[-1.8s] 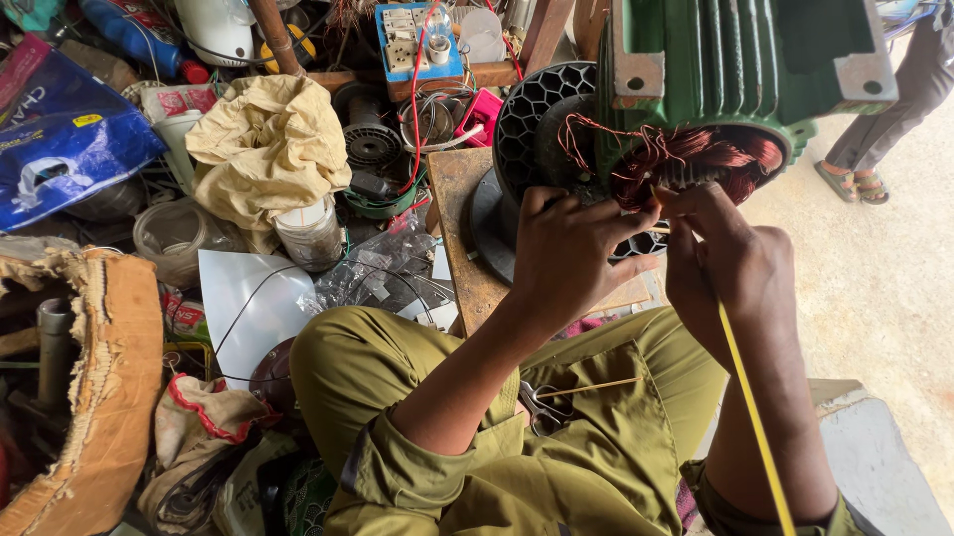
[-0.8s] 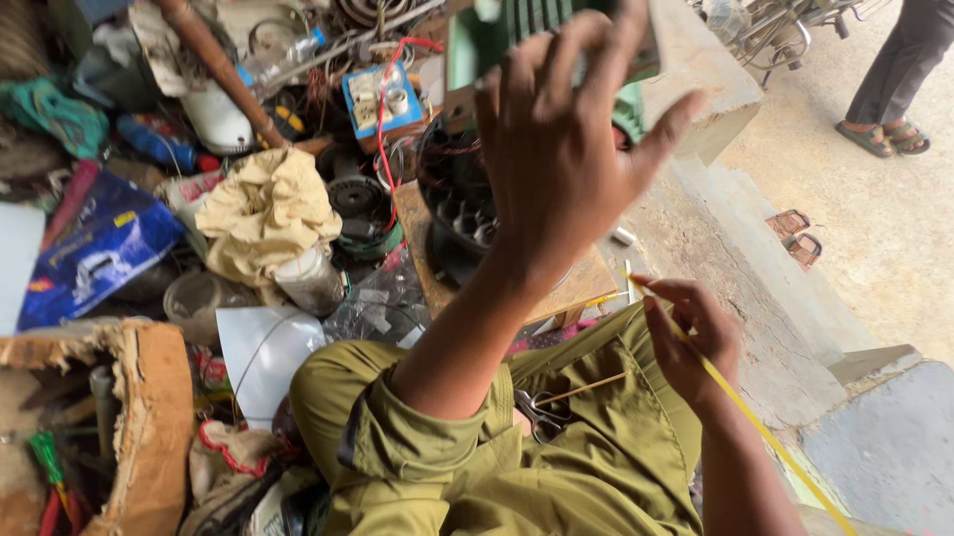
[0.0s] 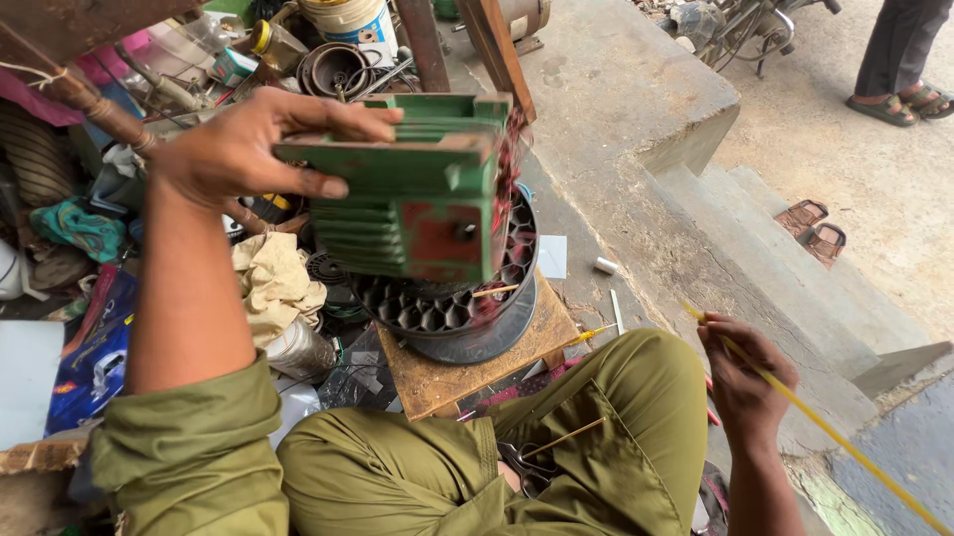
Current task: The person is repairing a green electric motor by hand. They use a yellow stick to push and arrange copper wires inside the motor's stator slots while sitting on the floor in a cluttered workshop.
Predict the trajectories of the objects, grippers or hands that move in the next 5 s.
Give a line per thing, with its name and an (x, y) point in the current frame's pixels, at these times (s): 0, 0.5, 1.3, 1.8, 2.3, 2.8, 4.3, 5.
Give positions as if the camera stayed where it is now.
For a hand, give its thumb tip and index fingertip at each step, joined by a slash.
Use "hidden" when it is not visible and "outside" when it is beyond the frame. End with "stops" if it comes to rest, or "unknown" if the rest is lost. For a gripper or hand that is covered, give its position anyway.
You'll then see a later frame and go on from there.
green electric motor: (417, 186) (418, 201) (414, 206) (403, 201) (400, 197) (411, 200) (358, 233) (373, 234)
long yellow stick: (820, 421) (751, 416) (603, 415) (577, 377) (608, 371) (483, 448) (544, 418) (516, 412)
left hand: (352, 201)/(374, 147) (372, 180)/(327, 198) (303, 103)/(314, 132) (466, 374)/(431, 342) (462, 317)/(421, 268) (465, 326)/(443, 287) (413, 349)/(391, 330) (423, 347)/(402, 330)
right hand: (704, 331)/(710, 326) (645, 331)/(637, 316) (482, 322)/(459, 304) (446, 284)/(433, 259) (455, 276)/(433, 258) (452, 306)/(421, 266) (454, 302)/(420, 278) (429, 292)/(417, 274)

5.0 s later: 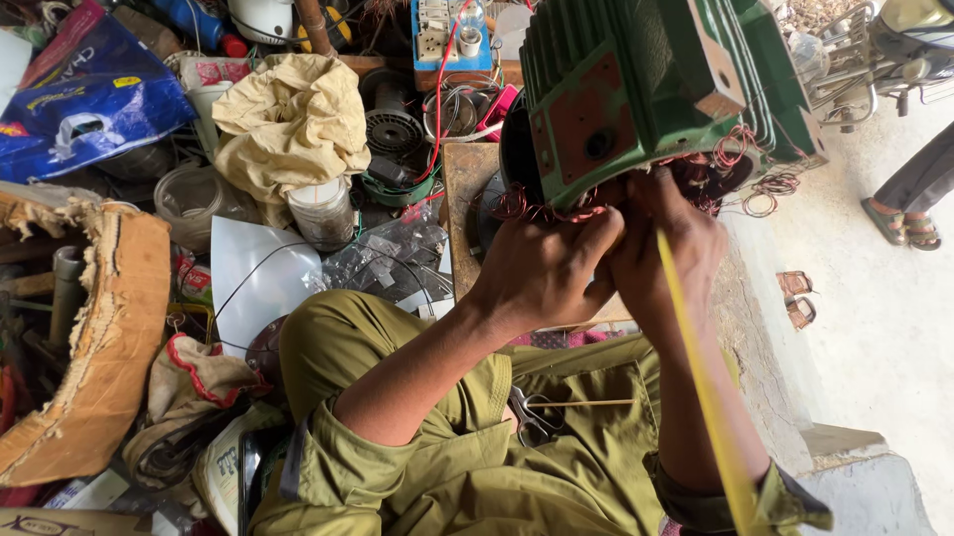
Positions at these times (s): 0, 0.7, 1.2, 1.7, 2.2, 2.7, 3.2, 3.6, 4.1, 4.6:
long yellow stick: (701, 365) (675, 371) (655, 354) (792, 356) (702, 351) (630, 370) (751, 356) (774, 359) (646, 364) (667, 319)
left hand: (613, 258)/(613, 229) (608, 254)/(620, 209) (615, 257)/(621, 216) (610, 255)/(617, 217) (608, 257)/(619, 207) (609, 258)/(617, 210) (587, 277)/(582, 274) (590, 241)/(567, 244) (601, 312)/(583, 315) (593, 248)/(601, 184)
right hand: (634, 199)/(635, 172) (649, 237)/(638, 205) (642, 211)/(642, 181) (687, 201)/(671, 189) (634, 203)/(639, 175) (638, 218)/(640, 163) (666, 210)/(654, 185) (656, 209)/(647, 179) (632, 212)/(622, 180) (621, 191)/(634, 146)

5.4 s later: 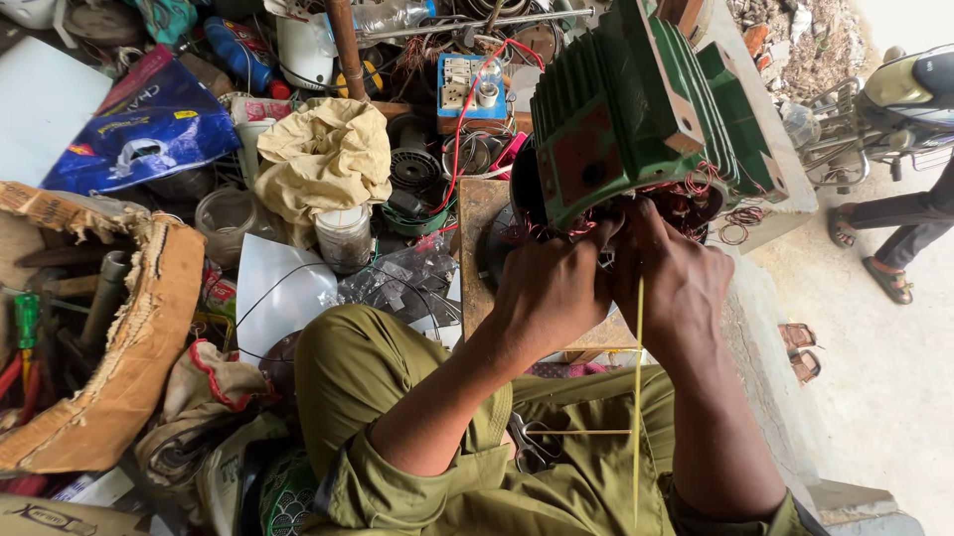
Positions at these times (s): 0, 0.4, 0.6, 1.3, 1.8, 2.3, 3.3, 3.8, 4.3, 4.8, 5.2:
long yellow stick: (638, 380) (791, 360) (724, 378) (688, 385) (747, 373) (718, 370) (796, 336) (781, 362) (653, 379) (755, 379) (690, 369)
left hand: (605, 274)/(608, 217) (599, 269)/(613, 211) (599, 265)/(617, 212) (597, 263)/(610, 218) (599, 261)/(616, 224) (600, 262)/(618, 212) (599, 262)/(611, 247) (593, 260)/(616, 210) (605, 261)/(614, 233) (604, 270)/(615, 225) (605, 279)/(621, 214)
right hand: (626, 235)/(629, 198) (678, 235)/(656, 213) (659, 238)/(646, 212) (653, 237)/(632, 216) (653, 227)/(647, 208) (660, 237)/(651, 221) (675, 227)/(662, 216) (679, 221)/(671, 214) (634, 218)/(632, 206) (660, 227)/(652, 209) (663, 245)/(655, 229)

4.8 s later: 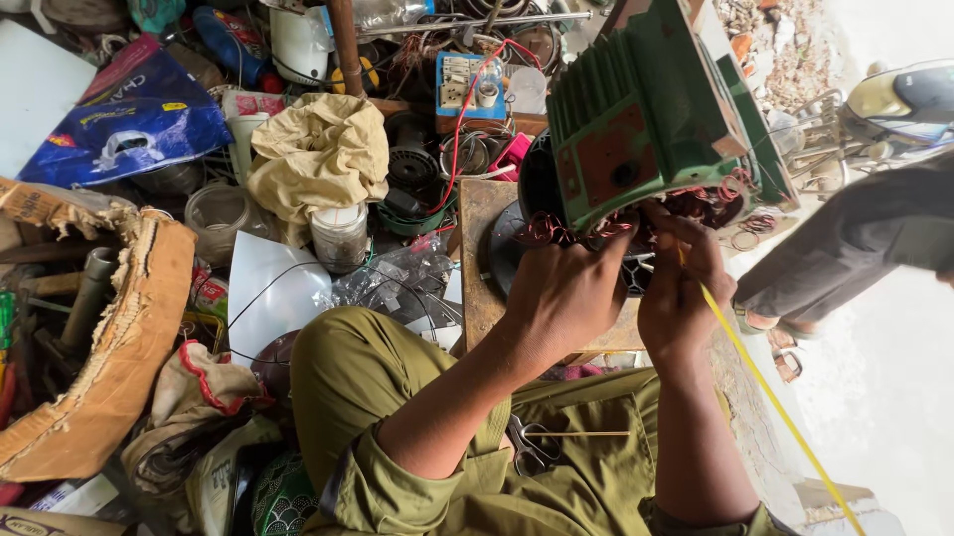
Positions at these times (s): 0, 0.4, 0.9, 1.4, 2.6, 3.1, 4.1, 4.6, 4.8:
long yellow stick: (763, 384) (700, 374) (759, 368) (777, 372) (711, 328) (647, 353) (774, 393) (797, 379) (716, 383)
left hand: (611, 274)/(623, 229) (612, 283)/(630, 218) (610, 282)/(630, 225) (613, 270)/(620, 223) (636, 200)/(536, 141) (617, 203)/(548, 130) (618, 300)/(632, 246) (618, 273)/(617, 254) (616, 282)/(620, 250)
right hand: (669, 232)/(661, 214) (673, 250)/(665, 234) (673, 239)/(664, 230) (691, 234)/(679, 224) (634, 215)/(631, 195) (633, 237)/(627, 203) (662, 248)/(657, 211) (661, 241)/(650, 217) (650, 237)/(647, 221)

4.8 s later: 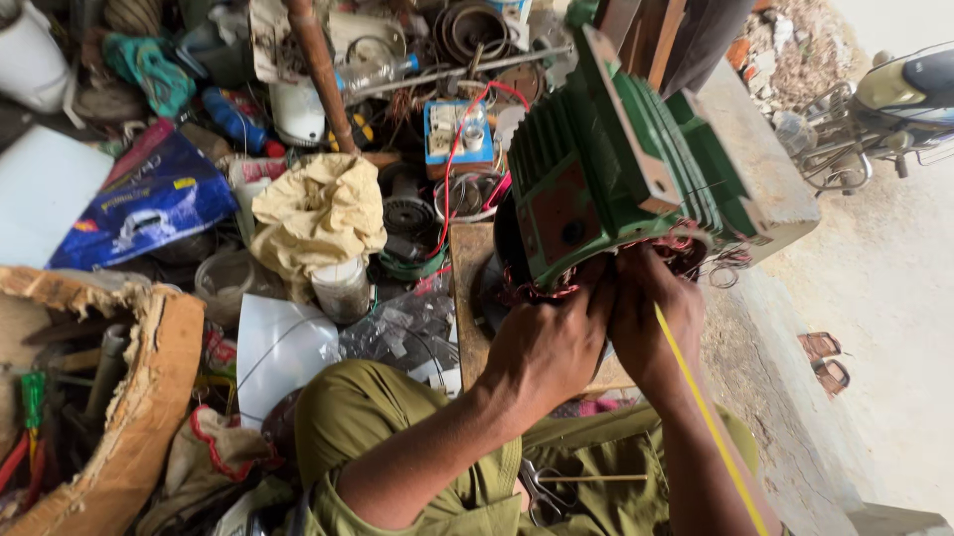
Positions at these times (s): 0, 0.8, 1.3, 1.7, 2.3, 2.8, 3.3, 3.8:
long yellow stick: (708, 417) (711, 409) (701, 313) (777, 409) (680, 430) (722, 359) (781, 477) (727, 378)
left hand: (595, 317)/(598, 284) (598, 317)/(607, 282) (598, 312)/(612, 271) (599, 313)/(613, 273) (602, 319)/(612, 274) (599, 313)/(610, 267) (605, 304)/(620, 252) (586, 366)/(595, 331)
right hand: (624, 269)/(620, 253) (632, 267)/(631, 247) (652, 276)/(631, 255) (635, 255)/(630, 245) (633, 273)/(616, 245) (639, 275)/(630, 266) (725, 366)/(688, 361) (705, 433)/(689, 428)

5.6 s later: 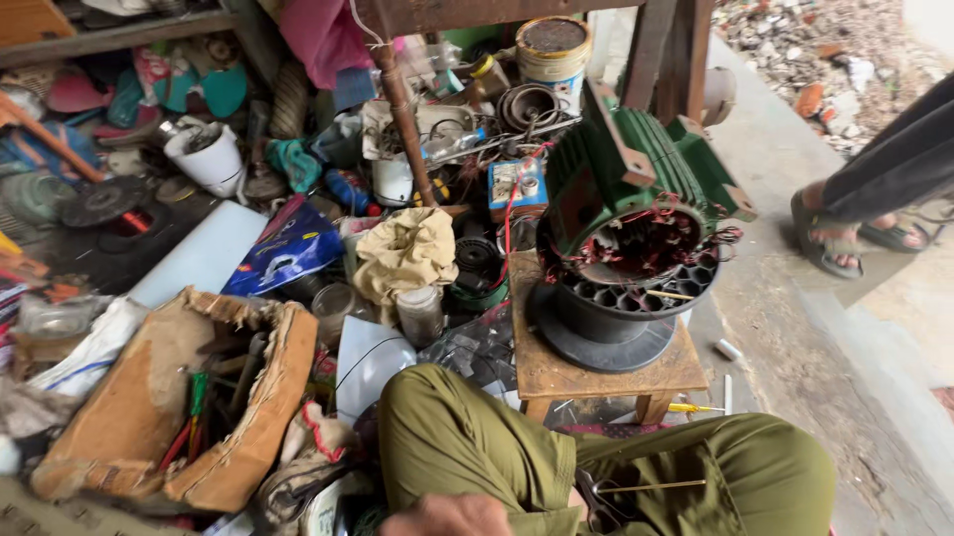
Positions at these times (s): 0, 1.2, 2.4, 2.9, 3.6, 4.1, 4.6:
long yellow stick: hidden hidden (836, 383) (582, 483) (471, 487) (362, 490) (365, 473)
right hand: (459, 522)/(437, 504) (877, 483)/(869, 458) (829, 413)/(837, 444) (630, 464)/(605, 426) (422, 400)/(427, 393) (450, 478)/(410, 433) (469, 477)/(403, 438)

